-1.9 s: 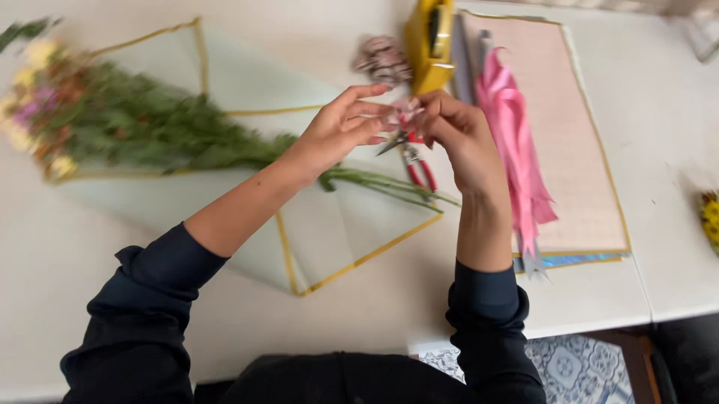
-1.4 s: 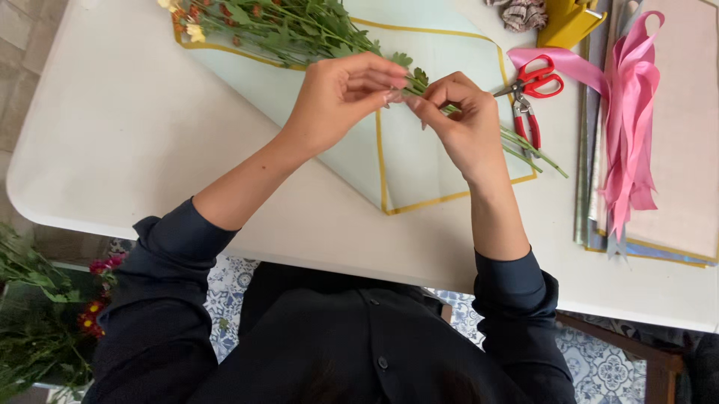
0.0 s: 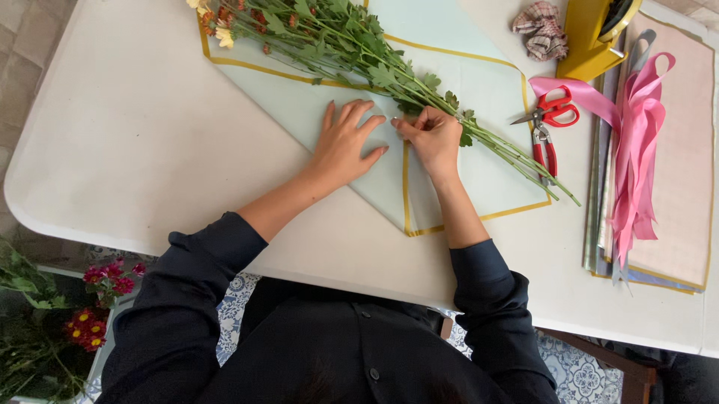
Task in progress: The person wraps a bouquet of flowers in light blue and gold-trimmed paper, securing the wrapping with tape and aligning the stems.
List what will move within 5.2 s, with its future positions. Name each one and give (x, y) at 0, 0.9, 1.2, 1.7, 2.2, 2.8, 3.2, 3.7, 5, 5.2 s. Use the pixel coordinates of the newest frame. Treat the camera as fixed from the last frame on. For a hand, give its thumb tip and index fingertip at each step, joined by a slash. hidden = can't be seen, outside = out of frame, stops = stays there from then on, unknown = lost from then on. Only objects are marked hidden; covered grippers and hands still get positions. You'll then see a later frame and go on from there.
light blue gold-trimmed wrapping paper: (376, 90) (376, 90) (376, 90) (376, 90) (376, 90) (376, 90) (376, 90) (376, 90) (384, 103) (384, 100)
left hand: (381, 150)/(382, 122) (388, 152)/(385, 123) (389, 152)/(391, 113) (389, 151)/(397, 121) (391, 151)/(392, 126) (391, 150)/(391, 125) (389, 150)/(389, 123) (389, 151)/(391, 124) (391, 206)/(411, 196) (394, 197)/(409, 189)
right hand: (395, 123)/(414, 135) (404, 122)/(420, 135) (404, 125)/(418, 135) (402, 128)/(421, 134) (404, 127)/(427, 136) (408, 126)/(430, 140) (412, 129)/(448, 140) (415, 138)/(423, 121) (457, 238)/(454, 211) (467, 231)/(463, 212)

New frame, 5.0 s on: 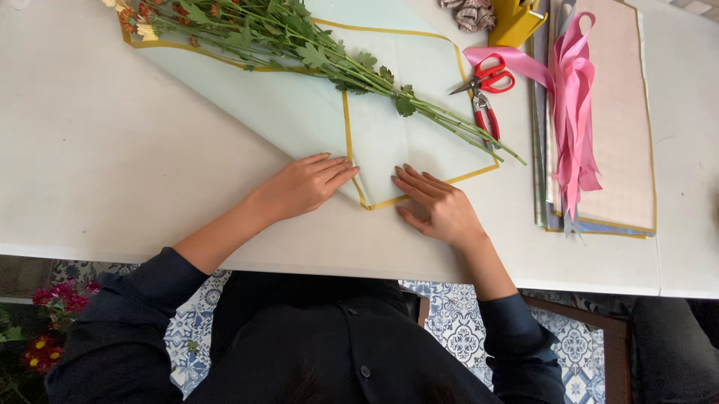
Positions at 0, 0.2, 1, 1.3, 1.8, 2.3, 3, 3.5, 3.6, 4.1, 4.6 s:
left hand: (335, 185)/(353, 173) (337, 176)/(350, 167) (347, 136)/(340, 128) (355, 116)/(338, 106) (342, 84)/(314, 78) (317, 163)/(328, 142) (311, 175)/(334, 149) (314, 174)/(333, 149) (319, 175)/(334, 148) (325, 156)/(327, 143) (328, 138)/(317, 141)
right hand: (399, 207)/(393, 180) (409, 199)/(402, 181) (457, 155)/(456, 156) (463, 130)/(465, 131) (464, 117)/(463, 120) (420, 177)/(421, 136) (443, 176)/(423, 153) (473, 160)/(464, 152) (473, 155)/(468, 151) (476, 146)/(480, 140) (441, 160)/(443, 150)

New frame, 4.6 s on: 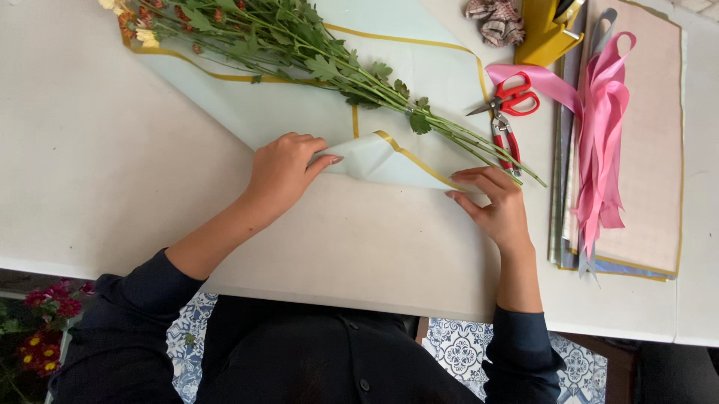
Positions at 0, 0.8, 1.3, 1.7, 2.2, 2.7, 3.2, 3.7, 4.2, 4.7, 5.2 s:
light blue gold-trimmed wrapping paper: (328, 92) (315, 91) (314, 88) (315, 91) (317, 93) (330, 91) (323, 78) (317, 75) (322, 77) (311, 76) (326, 76)
left hand: (332, 161)/(319, 163) (324, 150)/(314, 145) (317, 158)/(311, 140) (294, 151)/(294, 137) (314, 133)/(312, 140) (305, 113)/(302, 108) (267, 92)/(266, 97) (167, 92)/(176, 85) (179, 58)/(176, 15) (165, 76)/(162, 79) (311, 69)/(314, 46)
right hand: (452, 190)/(455, 181) (362, 199)/(352, 168) (375, 181)/(366, 145) (392, 182)/(386, 144) (417, 176)/(418, 175) (451, 103)/(457, 107) (443, 92)/(447, 98) (442, 92)/(447, 99) (439, 89)/(449, 102) (447, 91)/(451, 102) (449, 95)/(453, 103)

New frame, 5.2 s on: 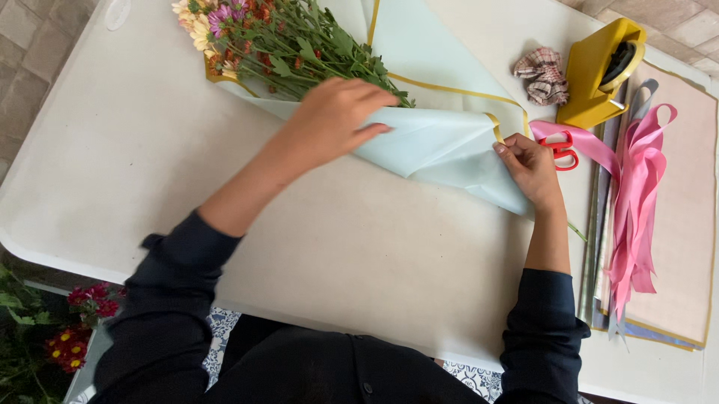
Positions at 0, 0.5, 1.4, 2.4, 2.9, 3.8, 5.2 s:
light blue gold-trimmed wrapping paper: (380, 118) (375, 121) (369, 121) (368, 127) (373, 136) (367, 151) (376, 143)
bouquet of flowers: (353, 65) (353, 65) (352, 74) (355, 82) (363, 90) (359, 106) (359, 106)
left hand: (386, 126)/(393, 106) (465, 153)/(485, 113) (432, 128)/(427, 115) (429, 131)/(431, 120) (441, 206)/(462, 181) (350, 239)/(360, 246) (355, 234)/(358, 226)
right hand: (497, 149)/(499, 156) (498, 153)/(496, 154) (479, 179)/(474, 177) (471, 201)/(479, 185) (462, 202)/(465, 202) (494, 141)/(500, 126) (487, 106)/(474, 100)

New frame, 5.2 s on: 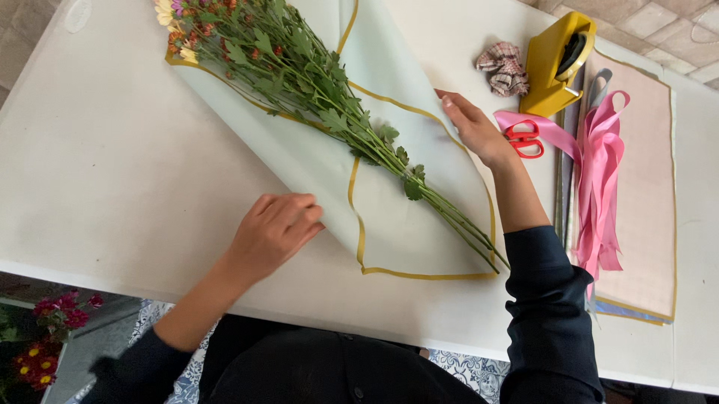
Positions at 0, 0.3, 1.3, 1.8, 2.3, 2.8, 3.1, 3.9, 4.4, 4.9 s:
light blue gold-trimmed wrapping paper: (337, 132) (339, 133) (342, 145) (345, 150) (347, 151) (347, 149) (348, 148) (340, 145) (337, 147) (332, 146)
left hand: (321, 223)/(322, 214) (318, 243)/(296, 223) (340, 199)/(330, 194) (334, 206)/(299, 200) (355, 212)/(326, 206) (365, 207)/(336, 196) (369, 199)/(328, 195) (357, 232)/(264, 195) (325, 254)/(306, 222) (329, 253)/(313, 234)
right hand: (442, 93)/(433, 90) (434, 107)/(431, 92) (417, 147)/(426, 106) (423, 126)/(420, 94) (410, 152)/(424, 110) (405, 177)/(400, 134) (415, 150)/(422, 126) (421, 151)/(448, 88) (442, 135)/(439, 109) (424, 144)/(416, 128)

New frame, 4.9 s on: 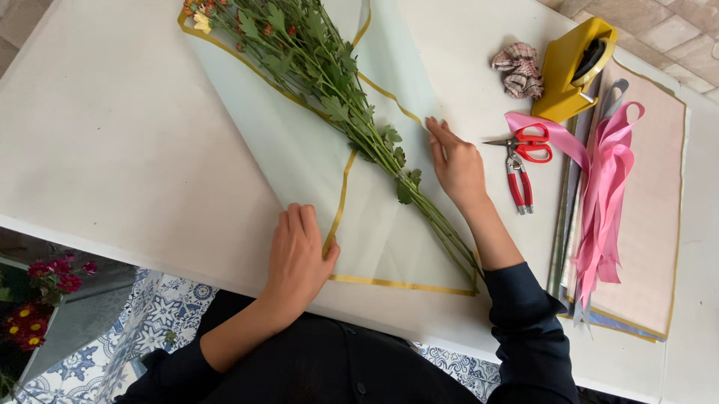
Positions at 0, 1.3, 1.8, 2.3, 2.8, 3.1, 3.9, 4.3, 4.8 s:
light blue gold-trimmed wrapping paper: (339, 132) (344, 141) (345, 141) (344, 140) (344, 143) (347, 149) (351, 146) stops
left hand: (327, 240)/(313, 218) (365, 193)/(373, 196) (353, 196)/(353, 203) (354, 192)/(355, 175) (352, 189)/(360, 172) (363, 181)/(370, 164) (376, 163)/(369, 172) (368, 174)/(363, 181) (352, 169)/(360, 151)
right hand: (433, 139)/(426, 123) (435, 140)/(425, 139) (417, 156)/(413, 154) (416, 159)/(414, 161) (427, 156)/(412, 160) (424, 153)/(400, 153) (397, 202)/(415, 180) (428, 176)/(430, 180) (457, 161)/(453, 182)

